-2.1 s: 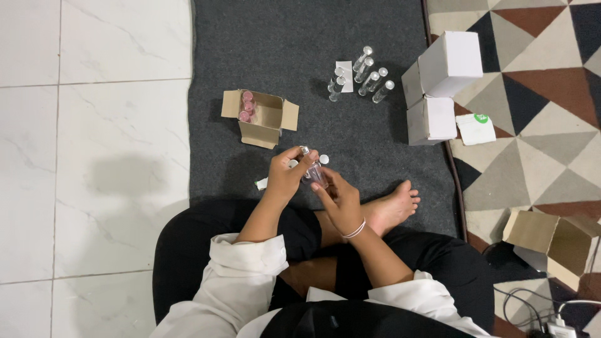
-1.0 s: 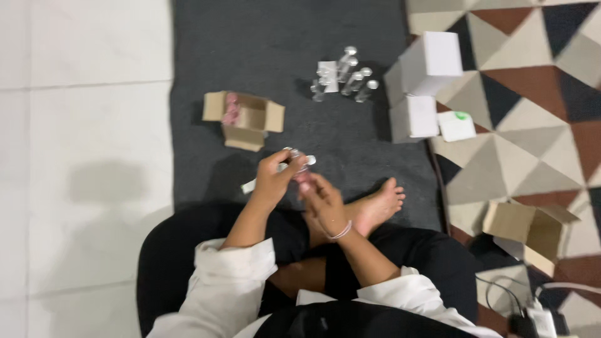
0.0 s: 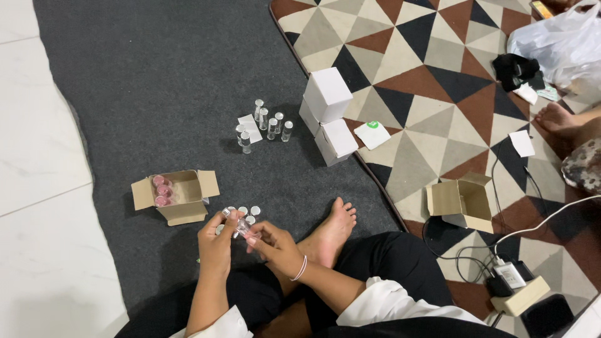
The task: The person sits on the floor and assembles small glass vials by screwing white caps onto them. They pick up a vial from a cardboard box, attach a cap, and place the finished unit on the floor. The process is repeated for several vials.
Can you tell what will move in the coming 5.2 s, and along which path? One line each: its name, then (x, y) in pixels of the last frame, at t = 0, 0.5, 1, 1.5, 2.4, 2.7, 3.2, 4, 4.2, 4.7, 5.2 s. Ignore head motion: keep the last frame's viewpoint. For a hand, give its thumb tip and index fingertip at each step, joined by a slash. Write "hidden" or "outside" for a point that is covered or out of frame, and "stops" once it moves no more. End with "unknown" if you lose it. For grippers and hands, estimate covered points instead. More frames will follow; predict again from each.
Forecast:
left hand: (236, 211)/(243, 214) (237, 211)/(238, 226) (237, 210)/(244, 217) (233, 211)/(244, 217) (235, 211)/(241, 222) (243, 210)/(238, 233) (236, 211)/(247, 220) stops
right hand: (249, 240)/(249, 237) (258, 227)/(238, 251) (247, 246)/(247, 239) (259, 225)/(236, 242) (254, 229)/(238, 248) (247, 242)/(250, 234) (258, 228)/(238, 246) (250, 240)/(236, 248) (251, 236)/(235, 245) (248, 242)/(253, 235) (261, 224)/(240, 243)

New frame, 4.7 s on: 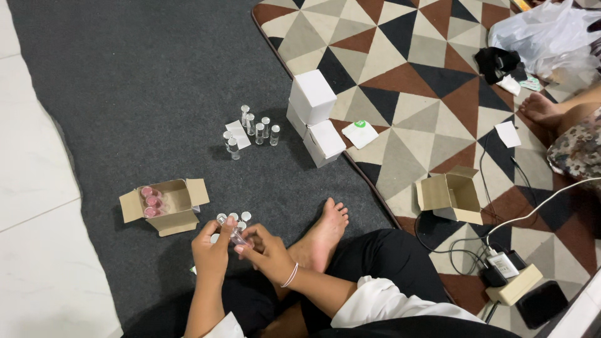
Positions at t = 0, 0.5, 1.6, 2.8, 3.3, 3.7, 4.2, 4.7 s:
left hand: (230, 218)/(238, 227) (229, 219)/(238, 224) (230, 217)/(229, 236) (231, 218)/(237, 224) (226, 216)/(236, 225) (230, 218)/(230, 226) (226, 219)/(231, 227) (229, 220)/(233, 231)
right hand: (238, 249)/(243, 241) (250, 230)/(230, 250) (243, 234)/(233, 241) (236, 253)/(241, 239) (248, 233)/(231, 250) (237, 250)/(236, 241) (243, 242)/(233, 241) (240, 256)/(238, 247)

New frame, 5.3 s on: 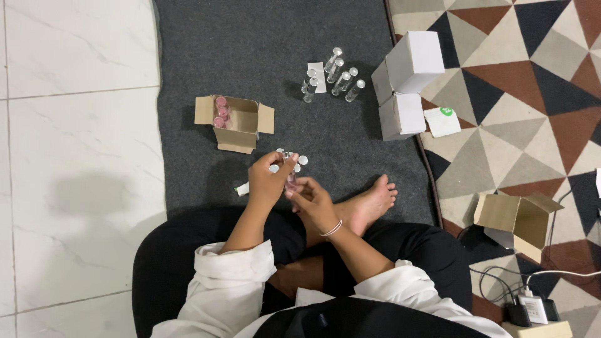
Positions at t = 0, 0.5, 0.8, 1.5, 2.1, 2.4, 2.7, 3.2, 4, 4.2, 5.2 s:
small clear glass vial with cap: (290, 173) (292, 169) (292, 172) (297, 174) (297, 171) (296, 170) (299, 174) (305, 175) (302, 173) (303, 177) (297, 170)
left hand: (299, 157)/(293, 164) (291, 149)/(295, 157) (296, 153)/(293, 162) (299, 152)/(300, 161) (296, 153)/(299, 160) (295, 153)/(299, 160) (302, 154)/(302, 162) (299, 152)/(305, 159) (305, 156)/(307, 162) (302, 156)/(306, 164) (298, 158)/(299, 160)
right hand: (287, 193)/(292, 182) (304, 178)/(294, 182) (304, 177)/(292, 174) (309, 176)/(290, 186) (303, 181)/(297, 177) (309, 175)/(294, 186) (296, 187)/(299, 175) (315, 175)/(300, 188) (303, 183)/(298, 181) (308, 179)/(298, 179) (308, 177)/(294, 182)

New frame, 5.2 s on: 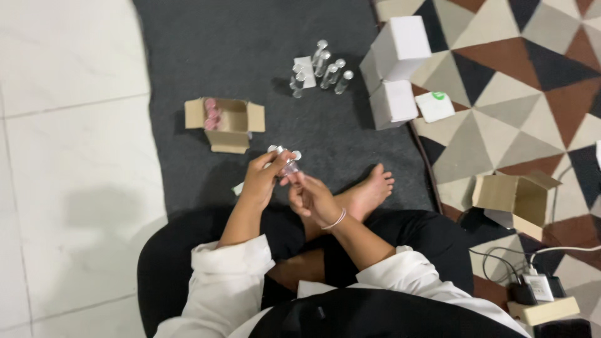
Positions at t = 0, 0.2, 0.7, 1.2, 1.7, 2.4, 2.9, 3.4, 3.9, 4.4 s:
right hand: (299, 172)/(286, 177) (295, 176)/(289, 170) (291, 183)/(285, 177) (283, 189)/(292, 165) (294, 181)/(287, 170) (290, 184)/(292, 170) (306, 173)/(283, 182) (289, 183)/(291, 175) (306, 172)/(286, 186) (295, 180)/(288, 184)

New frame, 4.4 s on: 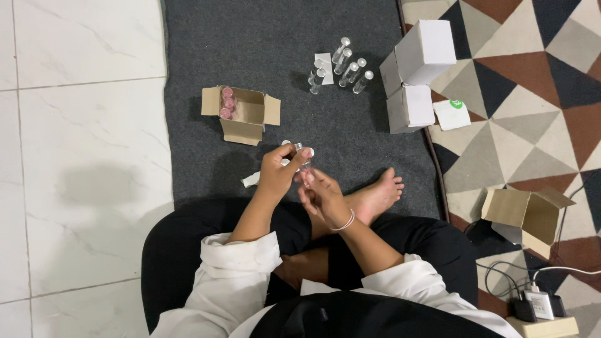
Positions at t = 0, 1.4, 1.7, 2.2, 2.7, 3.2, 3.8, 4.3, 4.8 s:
right hand: (309, 174)/(301, 178) (296, 181)/(303, 164) (307, 174)/(301, 167) (325, 163)/(301, 174) (306, 174)/(303, 169) (317, 164)/(298, 175) (313, 172)/(298, 174) (301, 173)/(306, 161) (317, 168)/(299, 180)

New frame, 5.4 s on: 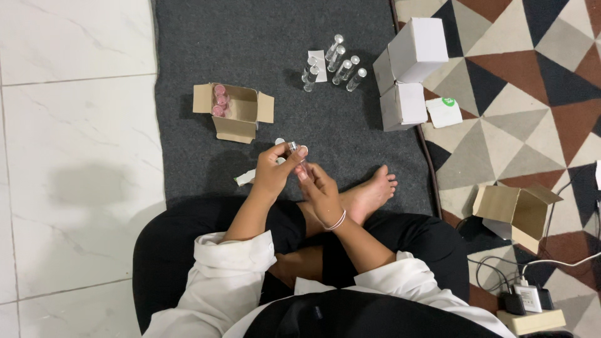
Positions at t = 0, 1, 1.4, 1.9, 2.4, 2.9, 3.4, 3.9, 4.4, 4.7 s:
right hand: (299, 173)/(294, 169) (301, 176)/(306, 161) (314, 169)/(296, 179) (298, 177)/(306, 160) (312, 167)/(298, 175) (294, 178)/(303, 161) (312, 166)/(297, 174) (297, 175)/(302, 161) (313, 165)/(296, 176) (299, 174)/(305, 162)

